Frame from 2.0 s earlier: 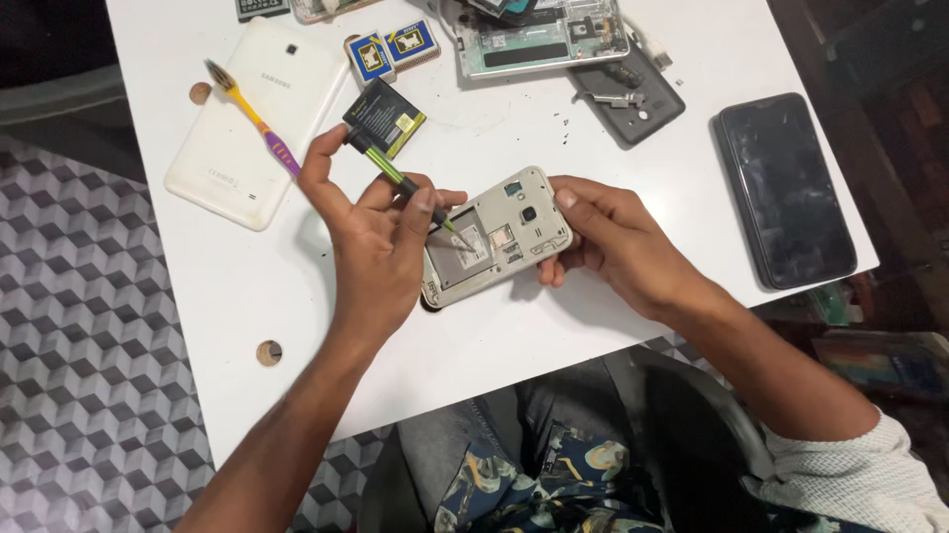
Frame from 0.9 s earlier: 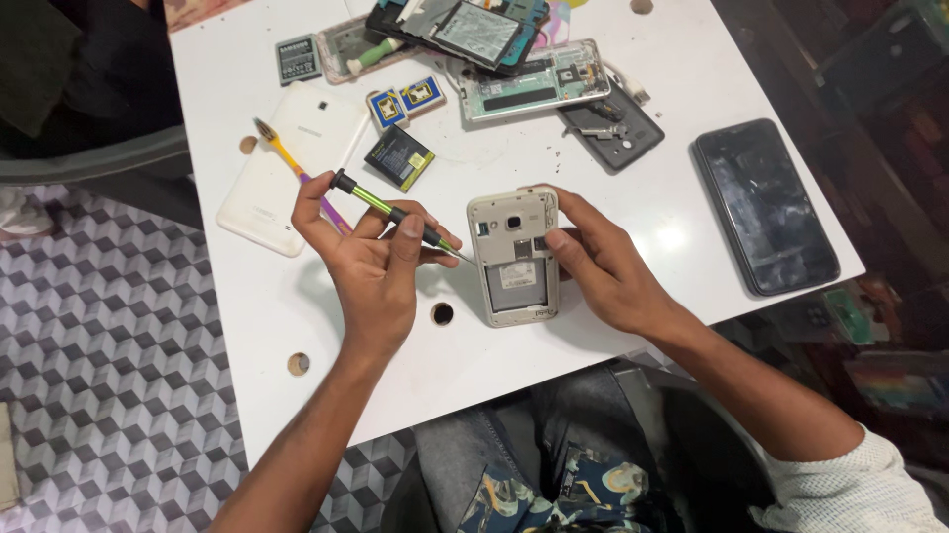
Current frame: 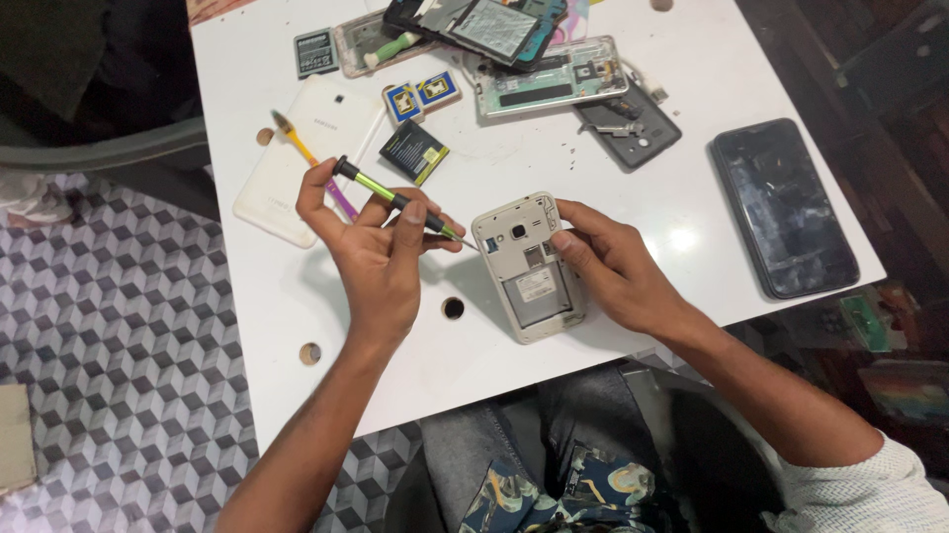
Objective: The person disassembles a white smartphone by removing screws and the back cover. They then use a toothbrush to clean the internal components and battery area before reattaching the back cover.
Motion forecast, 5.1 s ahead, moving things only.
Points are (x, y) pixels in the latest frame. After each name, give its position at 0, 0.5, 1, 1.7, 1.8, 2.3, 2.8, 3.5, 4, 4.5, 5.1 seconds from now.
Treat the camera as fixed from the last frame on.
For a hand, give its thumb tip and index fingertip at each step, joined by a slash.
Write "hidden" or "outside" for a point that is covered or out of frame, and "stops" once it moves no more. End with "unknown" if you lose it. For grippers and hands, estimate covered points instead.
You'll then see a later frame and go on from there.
green and black screwdriver: (400, 203) (383, 200) (414, 205) (441, 213) (440, 212) (440, 214) (452, 216) (447, 220) (449, 216) (454, 229) (437, 233)
smartphone body: (529, 268) (544, 291) (534, 277) (523, 278) stops
white phone back frame: (529, 268) (541, 290) (523, 277) (512, 279) stops
left hand: (417, 204)/(338, 158) (399, 199)/(320, 157) (431, 215)/(360, 169) (454, 235)/(413, 185) (455, 234)/(413, 187) (455, 237)/(420, 188) (463, 244)/(438, 200) (473, 230)/(428, 193) (471, 234)/(430, 186) (476, 244)/(436, 206) (467, 241)/(414, 209)
right hand: (559, 243)/(537, 211) (536, 256)/(518, 228) (506, 331)/(516, 235) (503, 325)/(503, 239) stops

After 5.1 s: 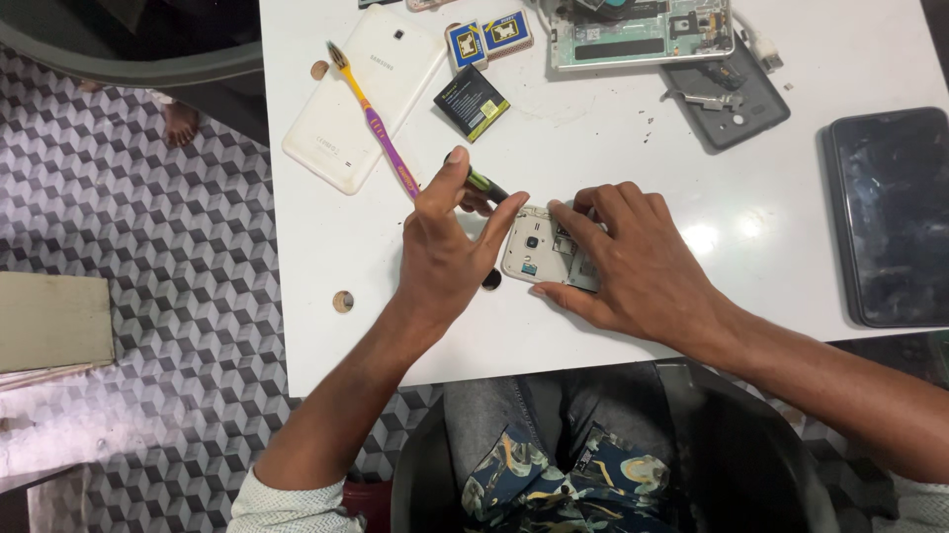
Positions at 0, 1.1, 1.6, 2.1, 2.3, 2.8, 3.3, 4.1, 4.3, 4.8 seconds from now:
green and black screwdriver: (486, 185) (507, 178) (498, 172) (496, 173) (496, 173) (499, 176) (506, 177) (513, 182) (495, 188) (517, 189)
left hand: (520, 198)/(464, 155) (513, 204)/(498, 154) (499, 197)/(476, 140) (503, 196)/(476, 142) (502, 197)/(474, 149) (507, 199)/(485, 149) (511, 202)/(491, 148) (520, 212)/(498, 165) (524, 198)/(471, 160) (521, 221)/(502, 178)

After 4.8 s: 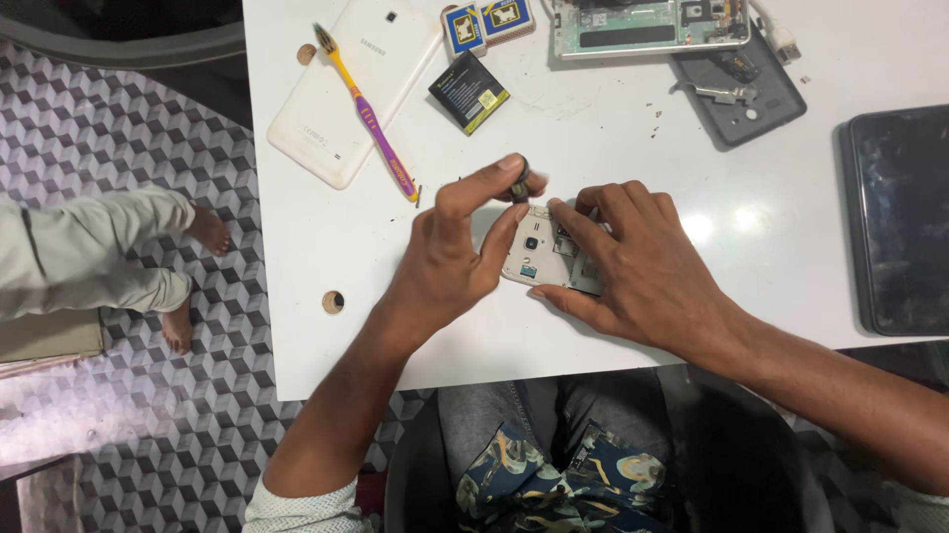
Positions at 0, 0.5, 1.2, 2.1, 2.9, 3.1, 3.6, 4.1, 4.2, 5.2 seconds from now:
green and black screwdriver: (519, 188) (507, 188) (503, 188) (498, 192) (487, 180) (488, 181) (487, 182) (458, 175) (431, 166) (361, 159)
smartphone body: (569, 252) (569, 253) (571, 254) (569, 258) (569, 257) (569, 258) (567, 257) (570, 255) (571, 257) (595, 194)
white phone back frame: (558, 250) (557, 252) (559, 253) (557, 256) (557, 256) (558, 256) (556, 255) (558, 253) (559, 255) (565, 180)
left hand: (522, 220)/(503, 179) (533, 203)/(494, 168) (526, 206)/(480, 169) (525, 203)/(484, 152) (518, 199)/(461, 154) (517, 199)/(460, 157) (515, 199)/(461, 163) (492, 183)/(419, 155) (464, 172)/(390, 158) (410, 154)/(314, 147)
right hand: (541, 303)/(563, 206) (543, 300)/(561, 207) (542, 303)/(563, 208) (541, 307)/(559, 211) (541, 309)/(563, 211) (540, 308)/(562, 209) (541, 306)/(561, 210) (546, 308)/(564, 212) (547, 305)/(566, 212) (588, 240)/(541, 199)

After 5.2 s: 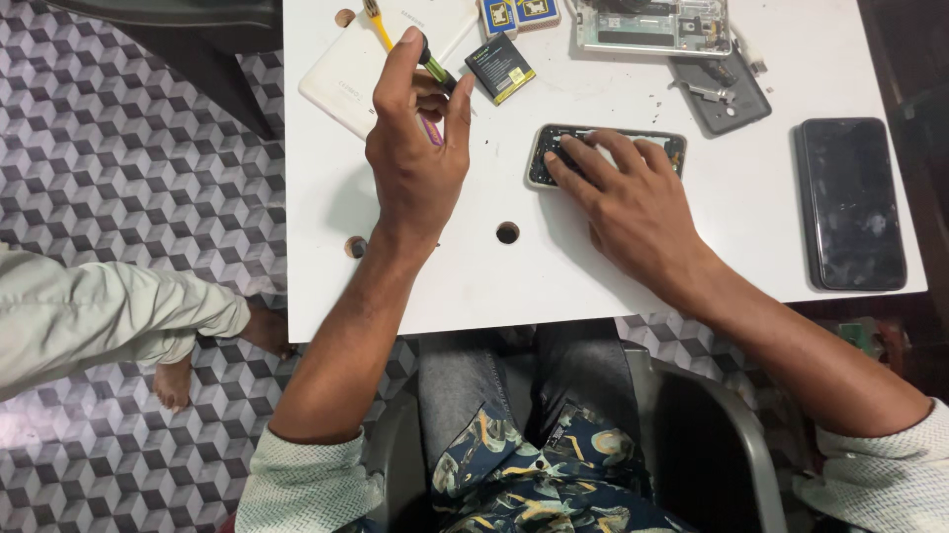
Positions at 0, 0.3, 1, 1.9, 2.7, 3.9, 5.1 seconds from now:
green and black screwdriver: (439, 73) (473, 83) (489, 141) (500, 120) stops
smartphone body: (605, 157) (597, 116) (616, 163) (604, 174) (647, 110) (667, 91) (622, 125)
white phone back frame: (587, 136) (591, 113) (616, 163) (604, 174) (647, 110) (667, 91) (622, 125)
left hand: (470, 86)/(412, 44) (480, 104)/(450, 25) (485, 142)/(481, 116) (497, 107)/(491, 99) (590, 161)/(575, 138) (583, 125)/(569, 109) (556, 110)/(541, 104)
right hand: (594, 199)/(557, 160) (621, 153)/(602, 111) (646, 135)/(614, 124) (632, 144)/(599, 126) (651, 108)/(668, 77) (685, 108)/(691, 76) (637, 127)/(648, 97)

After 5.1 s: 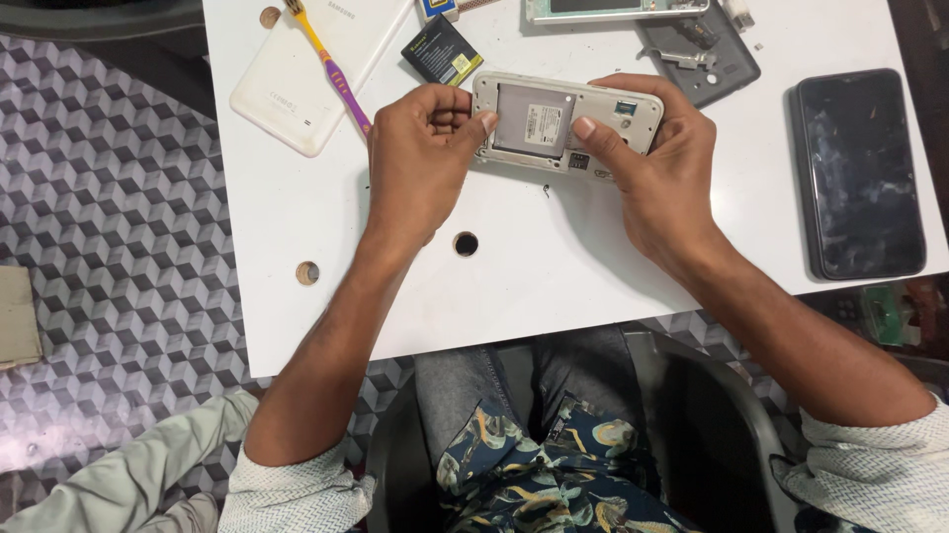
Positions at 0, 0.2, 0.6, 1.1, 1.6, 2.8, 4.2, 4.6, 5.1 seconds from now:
smartphone body: (566, 126) (567, 121) (579, 102) (570, 106) (575, 106) (564, 147) (562, 142) (554, 151) (559, 156)
white phone back frame: (566, 126) (568, 121) (581, 102) (571, 106) (575, 106) (565, 147) (563, 142) (554, 152) (558, 164)
left hand: (493, 115)/(479, 109) (493, 109)/(479, 99) (491, 110)/(486, 111) (496, 101)/(478, 118) (497, 111)/(482, 116) (538, 148)/(531, 136) (543, 126)/(519, 130) (531, 114)/(509, 114) (544, 118)/(511, 127)
right hand: (580, 129)/(592, 93) (581, 128)/(596, 91) (607, 118)/(623, 78) (591, 125)/(610, 84) (595, 116)/(612, 81) (555, 149)/(550, 127) (550, 139)/(550, 120) (546, 152)/(543, 124) (545, 147)/(542, 125)

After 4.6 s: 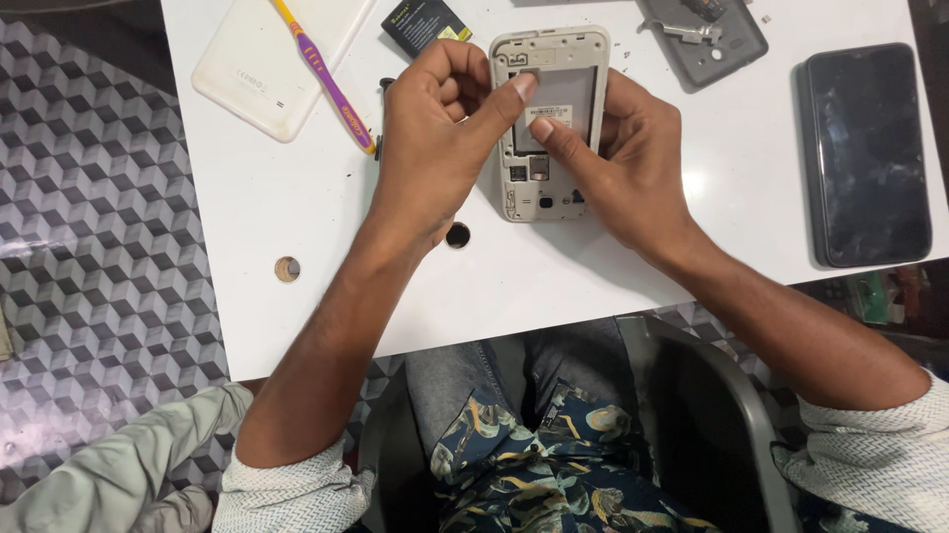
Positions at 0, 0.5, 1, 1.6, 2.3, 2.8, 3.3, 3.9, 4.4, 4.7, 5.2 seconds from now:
smartphone body: (550, 126) (555, 131) (541, 127) (544, 111) (526, 174) (515, 199) (528, 196) stops
white phone back frame: (550, 126) (554, 139) (542, 130) (524, 118) (406, 50) (396, 38) (432, 53) (530, 38) outside outside outside
left hand: (524, 83)/(500, 83) (539, 87)/(502, 98) (525, 73)/(487, 77) (492, 41)/(484, 38) outside/(320, 0) outside/(323, 1) (361, 1)/(361, 2) (476, 44)/(491, 44) (530, 107)/(532, 63) (533, 111)/(524, 71) (460, 47)/(450, 29)
right hand: (541, 126)/(537, 94) (540, 120)/(536, 95) (545, 123)/(533, 96) (655, 36)/(538, 77) (536, 139)/(525, 121) (537, 163)/(525, 141) (597, 96)/(591, 79) (592, 82)/(582, 55) (627, 53)/(623, 15) (623, 55)/(620, 17) (702, 6)/outside

